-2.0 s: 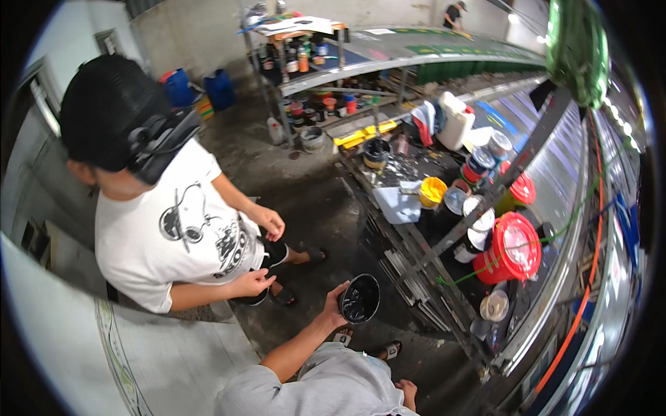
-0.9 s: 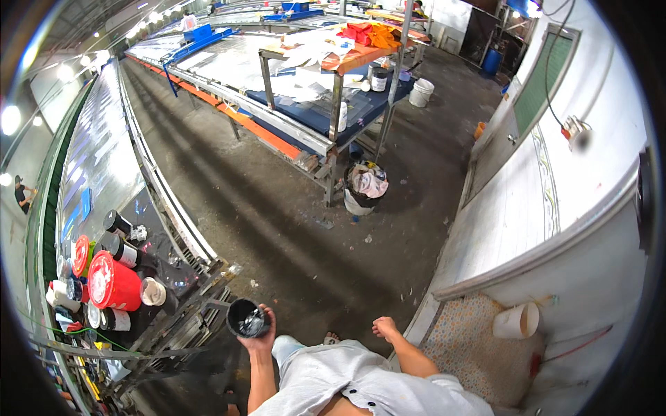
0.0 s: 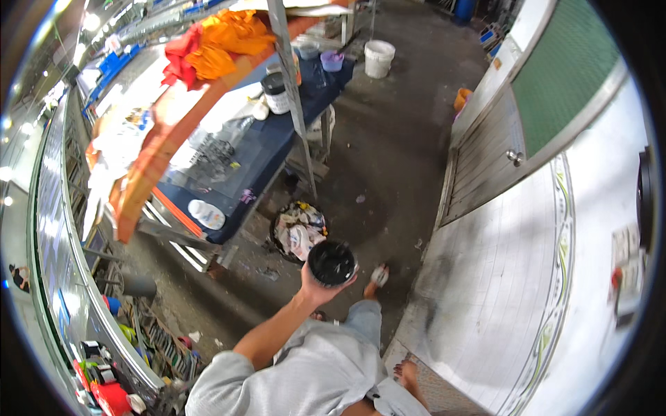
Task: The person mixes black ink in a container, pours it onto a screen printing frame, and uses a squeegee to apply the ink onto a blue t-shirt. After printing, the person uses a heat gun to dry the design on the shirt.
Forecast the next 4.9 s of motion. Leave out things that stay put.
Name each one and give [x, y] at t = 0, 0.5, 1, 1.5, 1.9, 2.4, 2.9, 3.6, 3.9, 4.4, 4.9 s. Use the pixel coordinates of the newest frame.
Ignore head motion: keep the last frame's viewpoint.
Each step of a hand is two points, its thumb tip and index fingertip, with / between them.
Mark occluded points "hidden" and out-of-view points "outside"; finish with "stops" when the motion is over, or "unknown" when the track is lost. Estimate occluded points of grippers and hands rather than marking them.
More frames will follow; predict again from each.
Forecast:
small plastic tub of black ink: [332, 263] [397, 171] [434, 69] [422, 49] [394, 40] [391, 41] [396, 31] [391, 29] [395, 33] [403, 28] [410, 27]
left hand: [316, 252]/[341, 248] [385, 162]/[403, 158] [428, 62]/[441, 64] [414, 45]/[422, 46] [387, 38]/[391, 37] [389, 41]/[386, 40] [395, 28]/[390, 32] [389, 29]/[385, 27] [394, 35]/[388, 32] [399, 29]/[396, 26] [403, 26]/[401, 23]
right hand: [400, 361]/[397, 362] [444, 213]/[442, 214] [456, 179]/[459, 182] [455, 110]/[454, 114] [443, 32]/[441, 34] [385, 29]/[386, 31] [363, 10]/[363, 12] outside outside [403, 3]/[400, 2] outside

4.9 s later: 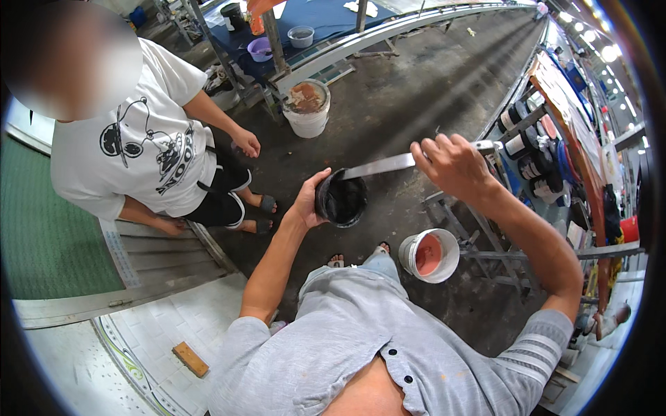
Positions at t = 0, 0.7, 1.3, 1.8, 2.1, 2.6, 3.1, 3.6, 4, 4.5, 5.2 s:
small plastic tub of black ink: [341, 199] [293, 134] [254, 114] [180, 130] [154, 136] [136, 122] [120, 101] [119, 76] [127, 61] [140, 37] [168, 20]
long metal ink spatula: [414, 159] [356, 50] [264, 18] [168, 57] [137, 77] [116, 73] [111, 56] [107, 50] [109, 33] [129, 13] [146, 3]
left hand: [329, 168]/[352, 176] [274, 119]/[289, 113] [232, 104]/[245, 98] [164, 123]/[174, 120] [139, 134]/[148, 127] [122, 125]/[128, 117] [110, 100]/[119, 94] [110, 77]/[117, 69] [118, 62]/[125, 55] [133, 36]/[140, 31] [168, 14]/[175, 13]
right hand: [431, 160]/[422, 146] [377, 111]/[377, 109] [293, 41]/[286, 36] [217, 51]/[207, 51] [190, 69]/[183, 69] [161, 66]/[158, 66] [142, 52]/[140, 52] [144, 52]/[146, 52] [142, 37]/[140, 36] [159, 28]/[161, 27] [164, 14]/[165, 13]

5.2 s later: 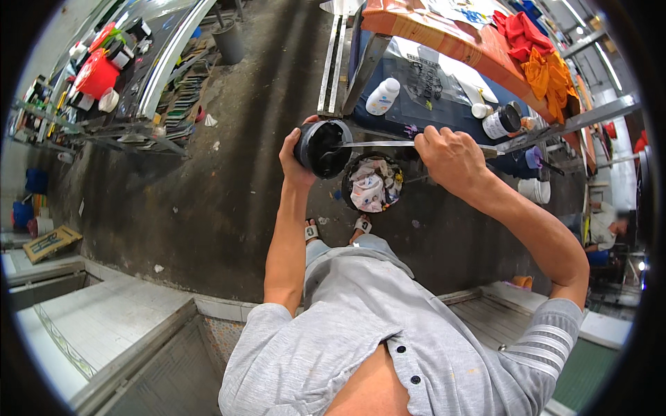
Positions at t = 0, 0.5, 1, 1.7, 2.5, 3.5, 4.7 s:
small plastic tub of black ink: [324, 148] [328, 147] [356, 149] [418, 123] hidden hidden hidden
long metal ink spatula: [414, 144] [407, 173] [417, 182] [478, 126] hidden hidden [473, 159]
left hand: [294, 128]/[317, 116] [304, 125]/[331, 114] [328, 131]/[354, 125] [400, 99]/[409, 99] [408, 114]/[412, 110] [410, 116]/[412, 110] [411, 145]/[414, 135]
right hand: [430, 150]/[431, 147] [421, 188]/[425, 186] [425, 189]/[432, 190] [488, 133]/[488, 134] [486, 138]/[483, 122] [484, 154]/[486, 153] [478, 164]/[480, 165]

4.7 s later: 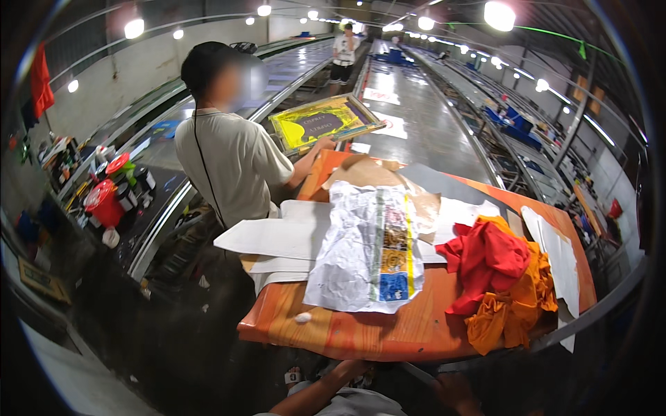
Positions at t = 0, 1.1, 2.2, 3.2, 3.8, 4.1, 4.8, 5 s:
small plastic tub of black ink: hidden hidden [371, 411] outside outside outside outside outside
long metal ink spatula: [429, 379] [421, 377] outside outside outside outside outside outside
left hand: [370, 360]/[376, 350] [360, 340]/[375, 339] [354, 393]/[371, 395] outside [288, 412]/[314, 409] [282, 413]/[305, 415] [289, 404]/[309, 407] [300, 405]/[317, 411]
right hand: [432, 385]/[438, 382] [427, 385]/[434, 388] outside outside outside outside outside outside

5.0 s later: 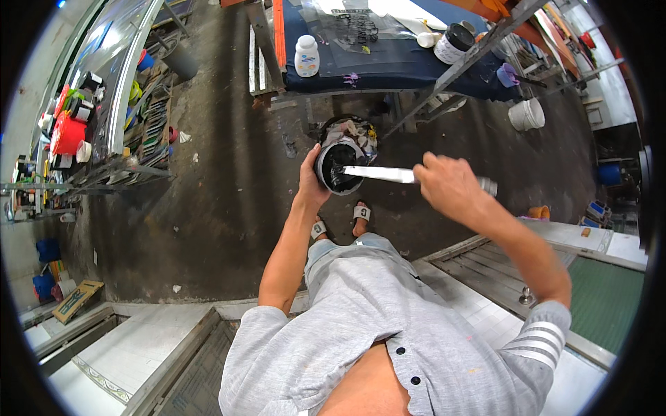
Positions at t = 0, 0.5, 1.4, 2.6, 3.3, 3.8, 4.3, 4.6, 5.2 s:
small plastic tub of black ink: [340, 167] [330, 150] [355, 93] [311, 157] [320, 162] [265, 187] [149, 171] [135, 110] [190, 21]
long metal ink spatula: [412, 176] [413, 167] [376, 161] [373, 189] [393, 205] [302, 166] [165, 169] [155, 108] [199, 18]
left hand: [315, 145]/[336, 146] [301, 128]/[324, 125] [309, 57]/[349, 42] [293, 156]/[300, 150] [299, 161]/[310, 156] [237, 180]/[255, 170] [128, 177]/[140, 156] [115, 116]/[130, 99] [177, 24]/[185, 22]
right hand: [426, 185]/[424, 175] [427, 170]/[420, 168] [385, 171]/[380, 174] [370, 186]/[370, 180] [399, 211]/[395, 202] [313, 173]/[299, 165] [173, 163]/[172, 160] [161, 110]/[161, 111] [204, 23]/[200, 20]

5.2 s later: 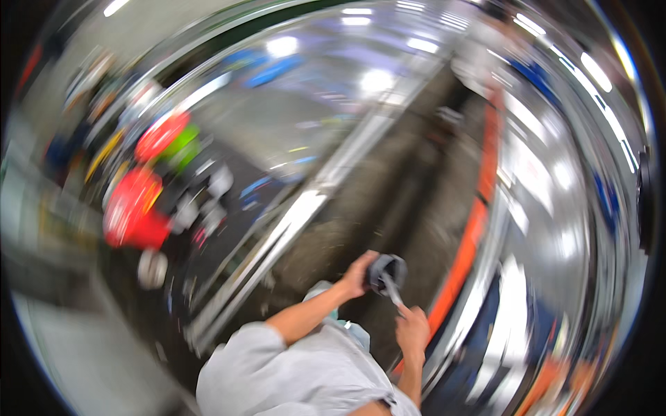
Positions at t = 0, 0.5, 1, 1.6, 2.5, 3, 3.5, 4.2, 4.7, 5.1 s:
small plastic tub of black ink: [386, 275] [361, 238] [355, 258] [342, 326] [327, 407] [322, 406] [303, 409] outside outside outside
long metal ink spatula: [398, 301] [397, 246] [386, 277] [350, 368] outside outside outside outside outside hidden
left hand: [371, 254]/[380, 261] [339, 227]/[355, 228] [331, 243]/[348, 245] [330, 302]/[349, 316] [324, 390]/[336, 401] [316, 390]/[332, 400] [302, 393]/[314, 407] outside outside outside
right hand: [396, 323]/[396, 311] [415, 252]/[403, 244] [395, 287]/[390, 278] [350, 378]/[347, 368] outside outside outside outside outside unknown

